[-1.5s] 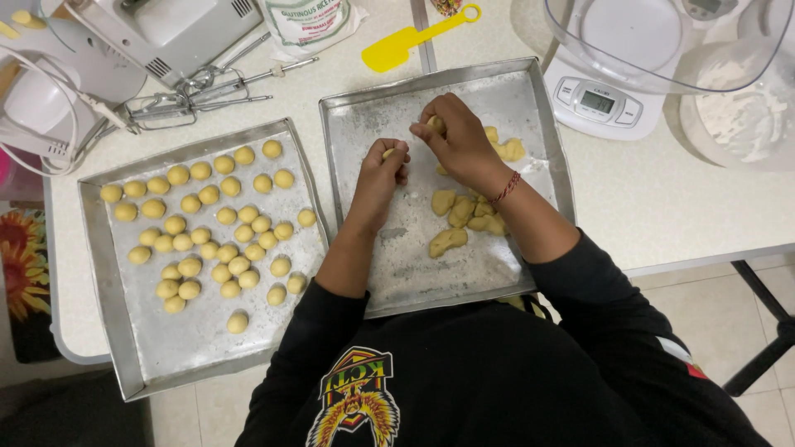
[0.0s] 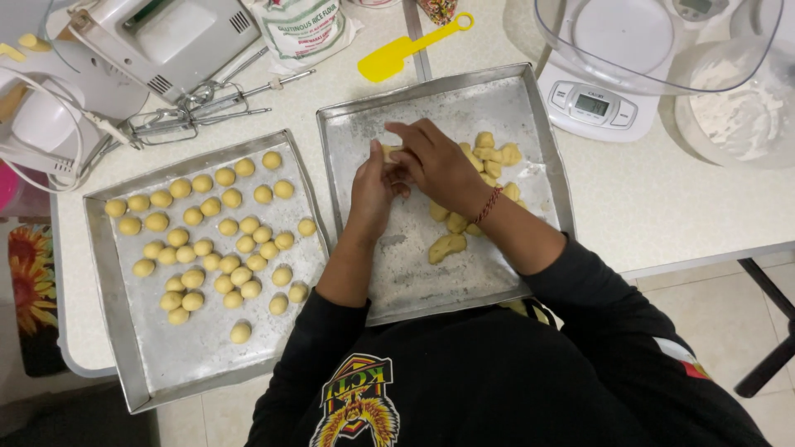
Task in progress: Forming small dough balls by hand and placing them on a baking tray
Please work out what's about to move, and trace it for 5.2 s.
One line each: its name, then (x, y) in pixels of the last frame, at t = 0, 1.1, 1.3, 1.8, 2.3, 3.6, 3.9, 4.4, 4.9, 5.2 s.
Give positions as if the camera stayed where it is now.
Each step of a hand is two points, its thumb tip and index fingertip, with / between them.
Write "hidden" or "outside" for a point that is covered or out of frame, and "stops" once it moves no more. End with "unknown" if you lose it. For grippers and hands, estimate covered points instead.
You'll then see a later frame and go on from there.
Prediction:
small yellow dough piece: (391, 154) (400, 160) (401, 153) (400, 162) (412, 159) (409, 161) (397, 152) (394, 164) (401, 162) (391, 150)
left hand: (372, 141)/(404, 160) (372, 141)/(416, 166) (386, 145)/(414, 158) (389, 145)/(418, 155) (398, 146)/(423, 162) (402, 147)/(420, 157) (384, 143)/(414, 157) (387, 149)/(401, 168) (377, 141)/(417, 168) (373, 139)/(406, 155)
right hand: (397, 152)/(388, 129) (399, 150)/(398, 144) (401, 146)/(395, 140) (394, 167)/(405, 160) (404, 165)/(414, 162) (404, 160)/(408, 160) (404, 147)/(395, 138) (388, 167)/(396, 163) (400, 155)/(407, 157) (392, 158)/(389, 141)

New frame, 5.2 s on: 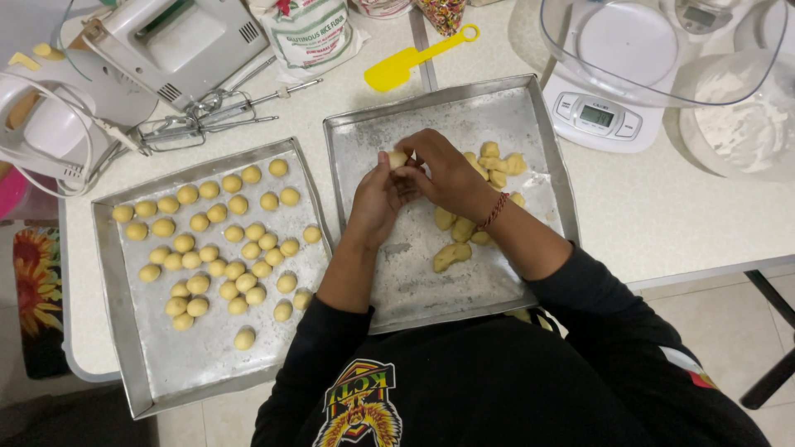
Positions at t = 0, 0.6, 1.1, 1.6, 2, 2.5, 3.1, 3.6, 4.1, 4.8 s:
left hand: (380, 148)/(412, 164) (401, 153)/(409, 173) (384, 150)/(410, 166) (381, 149)/(403, 157) (381, 149)/(403, 157) (380, 150)/(401, 150) (381, 148)/(410, 152) (381, 151)/(401, 152) (396, 153)/(407, 166) (389, 152)/(411, 160)
right hand: (398, 167)/(395, 150) (397, 179)/(399, 157) (398, 167)/(392, 138) (392, 167)/(379, 136) (392, 166)/(378, 139) (390, 169)/(382, 150) (397, 159)/(398, 152) (387, 169)/(386, 149) (396, 176)/(399, 151) (405, 165)/(406, 161)

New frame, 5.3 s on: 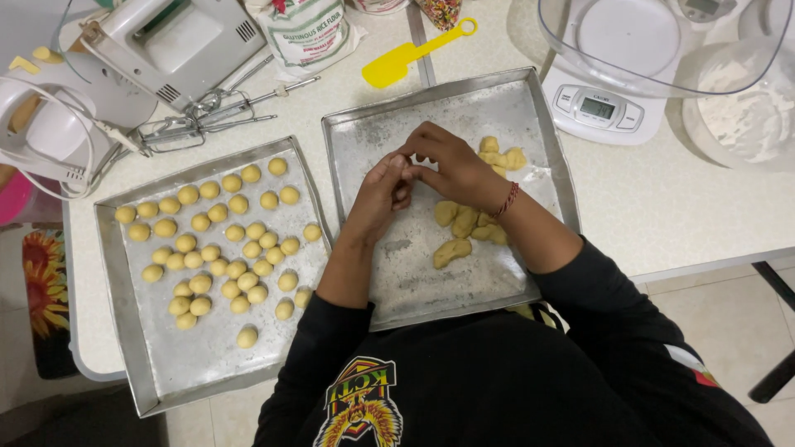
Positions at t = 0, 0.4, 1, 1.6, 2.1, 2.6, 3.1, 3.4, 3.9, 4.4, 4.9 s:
left hand: (400, 157)/(413, 157) (390, 147)/(407, 170) (392, 150)/(404, 167) (392, 150)/(416, 166) (391, 154)/(410, 165) (390, 151)/(403, 161) (382, 147)/(419, 143) (399, 154)/(411, 149) (408, 158)/(413, 148) (414, 163)/(408, 146) (408, 159)/(405, 147)
right hand: (403, 170)/(403, 158) (411, 157)/(399, 140) (393, 168)/(395, 144) (402, 153)/(403, 156) (398, 157)/(408, 145) (421, 130)/(424, 134) (404, 151)/(413, 163) (406, 148)/(421, 157) (414, 138)/(429, 159) (413, 138)/(421, 164) (430, 131)/(427, 152)

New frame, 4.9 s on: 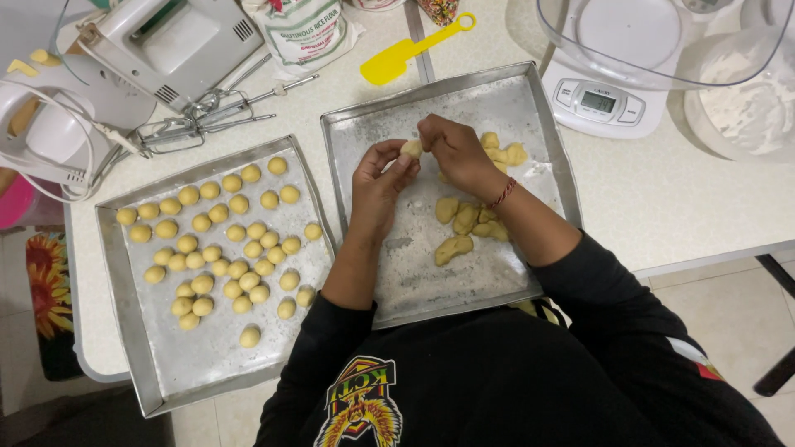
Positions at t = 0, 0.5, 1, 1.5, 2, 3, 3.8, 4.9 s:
small yellow dough piece: (411, 149) (411, 156) (412, 156) (412, 165) (407, 160) (404, 157) (400, 164) (413, 152)
left hand: (406, 155)/(403, 143) (410, 156)/(409, 142) (406, 150)/(410, 141) (405, 157)/(412, 158) (400, 152)/(411, 157) (393, 149)/(410, 145) (392, 149)/(410, 158) (403, 155)/(408, 145)
right hand: (428, 127)/(425, 148) (410, 134)/(419, 161) (410, 137)/(423, 158) (409, 148)/(420, 153) (399, 165)/(414, 161) (407, 152)/(405, 147) (413, 132)/(401, 136) (421, 132)/(426, 156)

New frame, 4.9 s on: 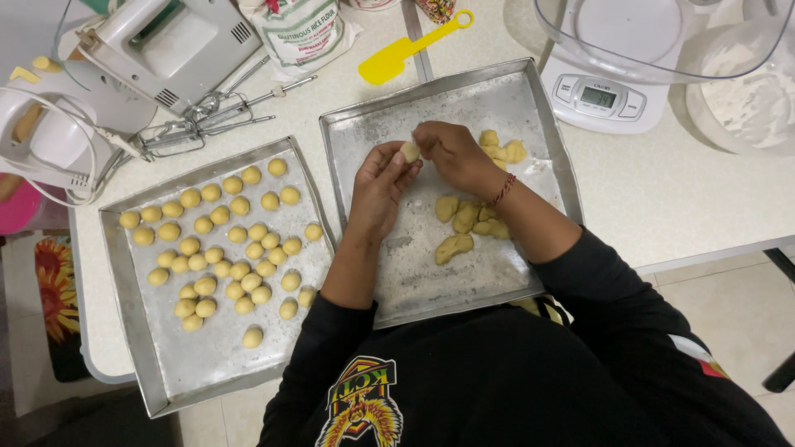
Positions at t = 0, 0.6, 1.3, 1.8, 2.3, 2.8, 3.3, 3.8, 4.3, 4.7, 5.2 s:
left hand: (400, 155)/(405, 145) (407, 157)/(406, 145) (403, 154)/(406, 144) (408, 155)/(407, 139) (407, 160)/(405, 141) (398, 153)/(401, 136) (396, 151)/(409, 139) (365, 141)/(413, 143) (387, 136)/(440, 132) (325, 157)/(406, 125) (343, 158)/(409, 117)
right hand: (417, 131)/(423, 155) (423, 138)/(418, 157) (417, 133)/(422, 154) (406, 140)/(417, 155) (400, 139)/(411, 138) (414, 125)/(411, 124) (399, 165)/(402, 152) (393, 165)/(394, 140) (395, 173)/(374, 123) (385, 214)/(357, 143) (360, 270)/(320, 207)

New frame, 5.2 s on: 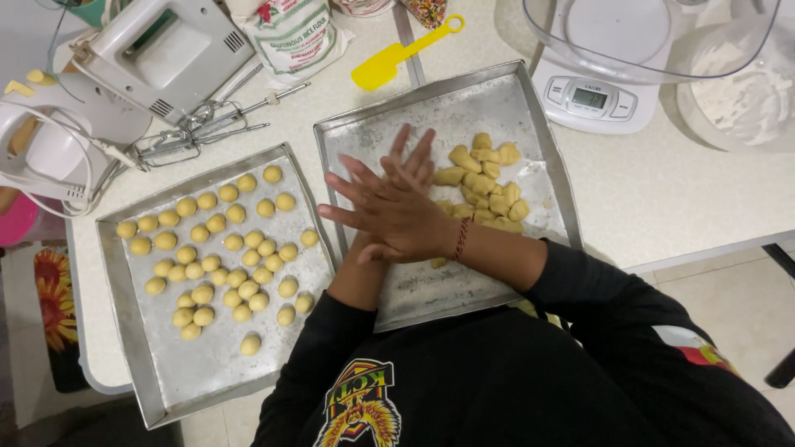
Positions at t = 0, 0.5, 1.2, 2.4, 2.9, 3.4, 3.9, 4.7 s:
left hand: (337, 162)/(402, 119) (353, 252)/(322, 185) (341, 255)/(320, 184) (369, 221)/(349, 147) (311, 148)/(391, 111) (304, 156)/(372, 113) (345, 154)/(419, 123) (343, 153)/(395, 115)
right hand: (356, 273)/(314, 212) (359, 246)/(329, 172) (362, 249)/(332, 183) (359, 236)/(336, 157) (362, 218)/(346, 145) (354, 237)/(334, 179) (349, 275)/(319, 196) (349, 264)/(321, 199)

